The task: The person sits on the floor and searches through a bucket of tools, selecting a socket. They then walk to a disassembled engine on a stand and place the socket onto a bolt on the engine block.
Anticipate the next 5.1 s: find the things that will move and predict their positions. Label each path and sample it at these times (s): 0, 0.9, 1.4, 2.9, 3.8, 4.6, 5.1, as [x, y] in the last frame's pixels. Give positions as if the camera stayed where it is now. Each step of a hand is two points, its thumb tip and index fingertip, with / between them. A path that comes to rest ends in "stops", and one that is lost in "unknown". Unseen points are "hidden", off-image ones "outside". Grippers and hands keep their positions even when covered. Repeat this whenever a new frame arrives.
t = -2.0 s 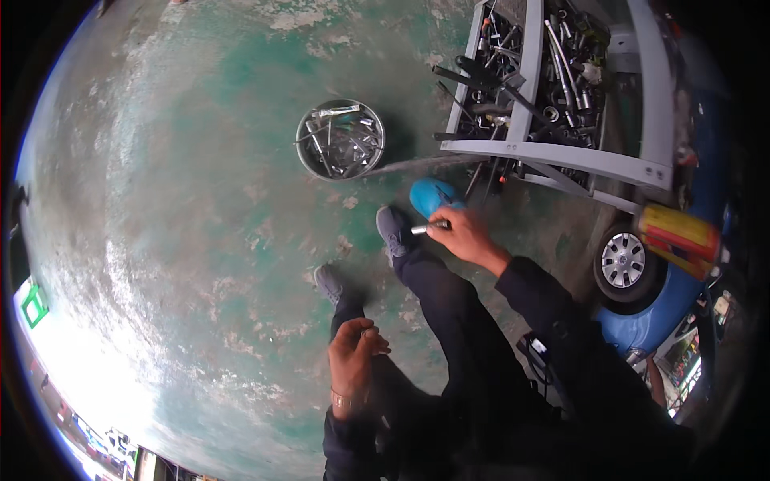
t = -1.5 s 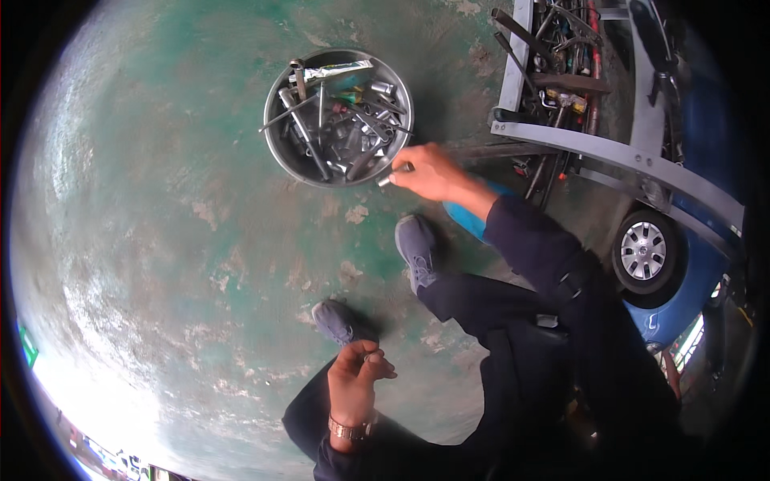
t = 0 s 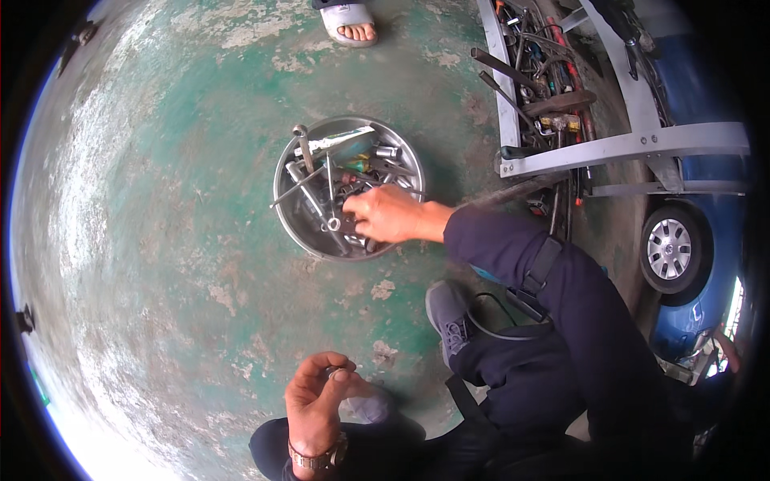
small dark steel socket: [338, 370] [342, 374] [340, 374] [330, 373] [333, 376] [338, 382] [320, 378]
left hand: [342, 370]/[343, 360] [346, 378]/[346, 366] [345, 379]/[344, 366] [332, 380]/[332, 365] [339, 380]/[337, 366] [354, 384]/[350, 364] [295, 366]/[331, 362]
right hand: [361, 225]/[356, 214] [410, 146]/[408, 142] [382, 189]/[385, 172] [380, 188]/[380, 174] [388, 191]/[381, 182] [386, 193]/[383, 184] [384, 191]/[390, 184]

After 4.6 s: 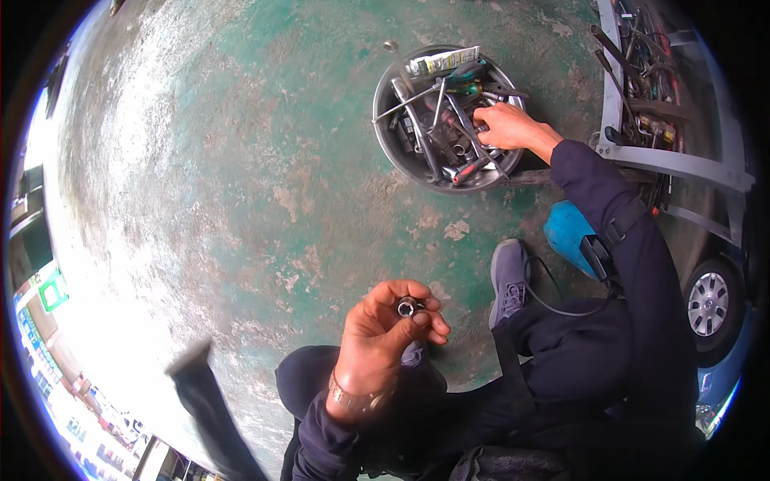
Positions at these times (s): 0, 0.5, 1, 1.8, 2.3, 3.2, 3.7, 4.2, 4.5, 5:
small dark steel socket: [408, 308] [387, 300] [377, 301] [385, 306] [385, 304] [399, 304] [401, 304] hidden hidden hidden
short chrome socket: hidden hidden hidden hidden hidden [447, 137] [447, 143] [407, 236] [389, 274] [394, 280]
left hand: [425, 314]/[425, 291] [363, 281]/[404, 285] [359, 285]/[389, 279] [369, 287]/[395, 287] [370, 283]/[394, 285] [387, 285]/[406, 287] [389, 285]/[407, 285] [391, 285]/[402, 284] [379, 284]/[401, 288] [382, 289]/[405, 297]
right hand: [485, 134]/[483, 126] [484, 132]/[490, 128] [487, 136]/[486, 126] [495, 121]/[492, 118] [480, 131]/[484, 131] [459, 142]/[447, 130] [457, 148]/[447, 137] [419, 245]/[403, 227] [401, 291]/[390, 279] [478, 129]/[475, 127]

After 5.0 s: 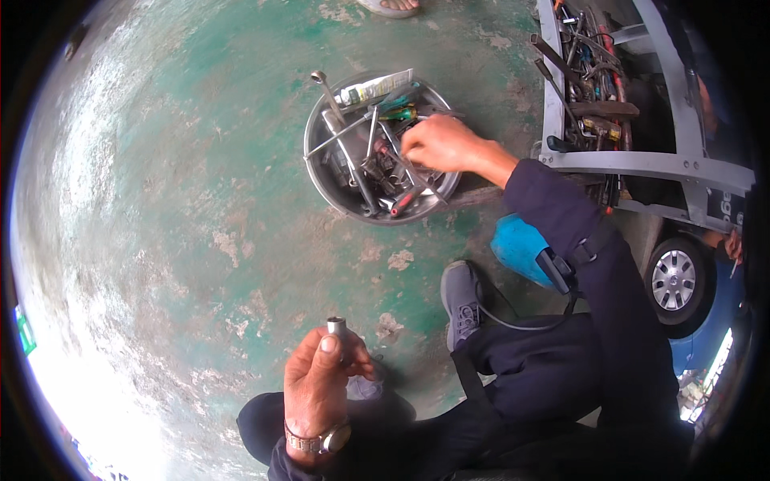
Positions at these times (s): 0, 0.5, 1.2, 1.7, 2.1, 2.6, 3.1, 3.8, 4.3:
short chrome socket: [337, 328] [340, 332] [339, 336] [333, 342] [329, 349] [327, 355] [313, 344] [312, 338] [317, 337]
left hand: [325, 339]/[350, 342] [334, 340]/[352, 344] [331, 347]/[349, 349] [327, 352]/[343, 352] [322, 361]/[338, 357] [322, 367]/[338, 360] [296, 349]/[332, 351] [295, 343]/[328, 348] [303, 343]/[331, 346]
right hand: [414, 156]/[411, 153] [445, 140]/[444, 139] [444, 158]/[449, 156] [428, 156]/[431, 157] [430, 153]/[431, 150] [433, 156]/[431, 153] [435, 161]/[435, 154] [439, 163]/[438, 160] [434, 160]/[435, 162]

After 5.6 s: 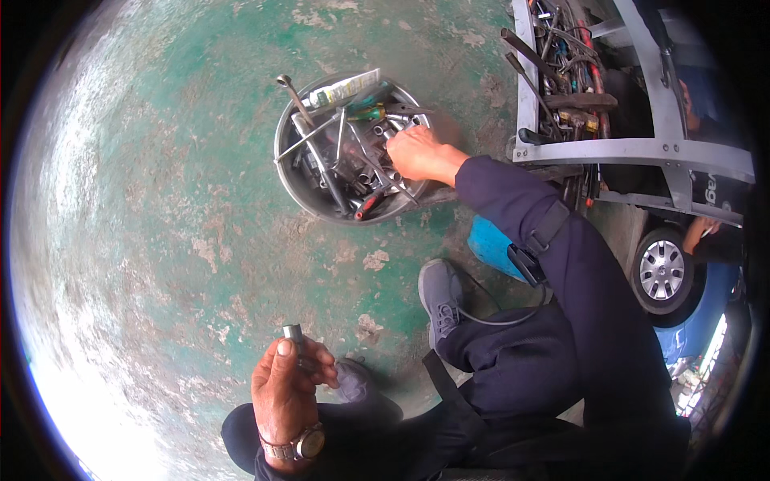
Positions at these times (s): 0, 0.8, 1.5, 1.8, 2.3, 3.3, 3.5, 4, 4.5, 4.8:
short chrome socket: [292, 335] [294, 335] [304, 336] stops
chrome hex socket: hidden [407, 165] [405, 166] [405, 159] [399, 167] [390, 149] hidden hidden hidden hidden
red and black handled tool: [368, 204] [368, 204] [368, 204] [368, 204] [368, 204] [368, 204] [368, 204] [378, 158] [386, 121] [386, 123]
left hand: [280, 340]/[308, 345] [284, 341]/[311, 345] [301, 347]/[315, 345] [305, 349]/[315, 345] [311, 349]/[318, 345] [309, 345]/[318, 342] stops
right hand: [405, 159]/[404, 157] [418, 169]/[398, 164] [415, 172]/[397, 165] [415, 166]/[399, 160] [410, 168]/[396, 165] [376, 135]/[380, 153] [353, 180]/[361, 182] [389, 166]/[393, 159] [389, 138]/[404, 124] [378, 181]/[372, 166]

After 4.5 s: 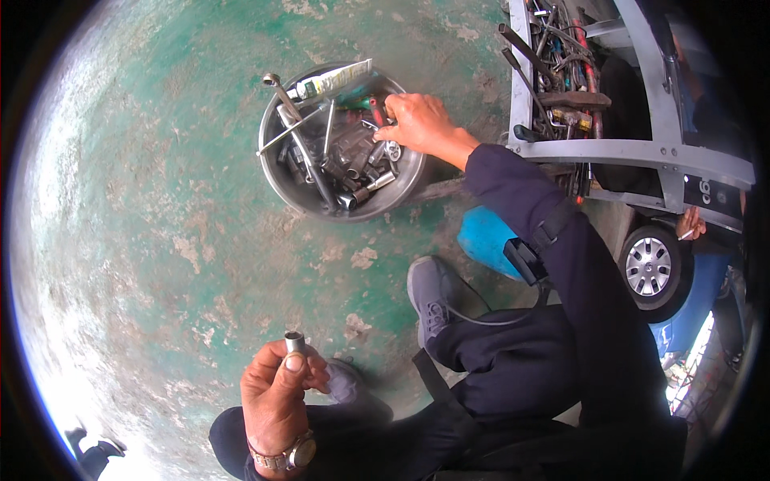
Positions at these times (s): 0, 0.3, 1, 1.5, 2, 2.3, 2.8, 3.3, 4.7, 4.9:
red and black handled tool: [377, 114] [377, 116] [393, 103] [394, 120] stops
right hand: [379, 132]/[395, 118] [367, 176]/[360, 161] [384, 141]/[383, 126] [351, 188]/[356, 176] [362, 164]/[378, 167] [369, 148]/[378, 159] [371, 142]/[375, 154] [362, 151]/[367, 163] [387, 129]/[392, 121] [373, 110]/[377, 103]

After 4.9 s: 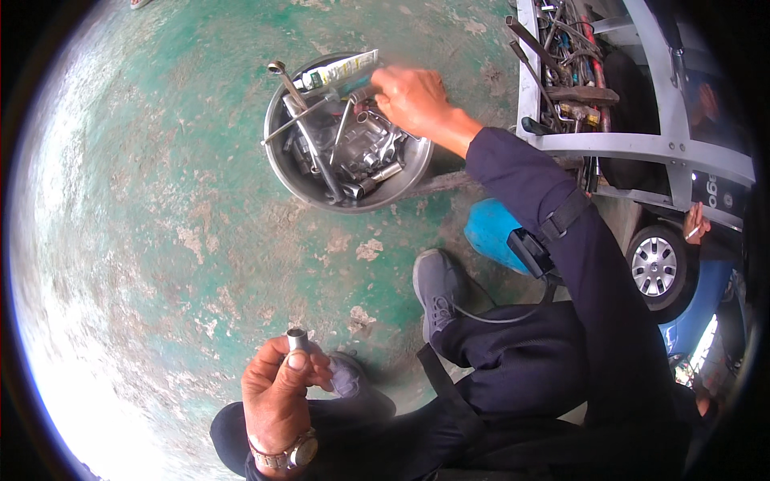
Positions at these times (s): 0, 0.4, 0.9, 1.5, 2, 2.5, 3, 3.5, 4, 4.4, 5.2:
right hand: [380, 100]/[384, 93] [369, 172]/[356, 164] [362, 173]/[362, 162] [372, 164]/[365, 160] [363, 170]/[363, 165] [370, 160]/[382, 176] [366, 149]/[369, 168] [369, 161]/[371, 154] [361, 196]/[376, 187] [391, 189]/[378, 179] [404, 135]/[397, 137]

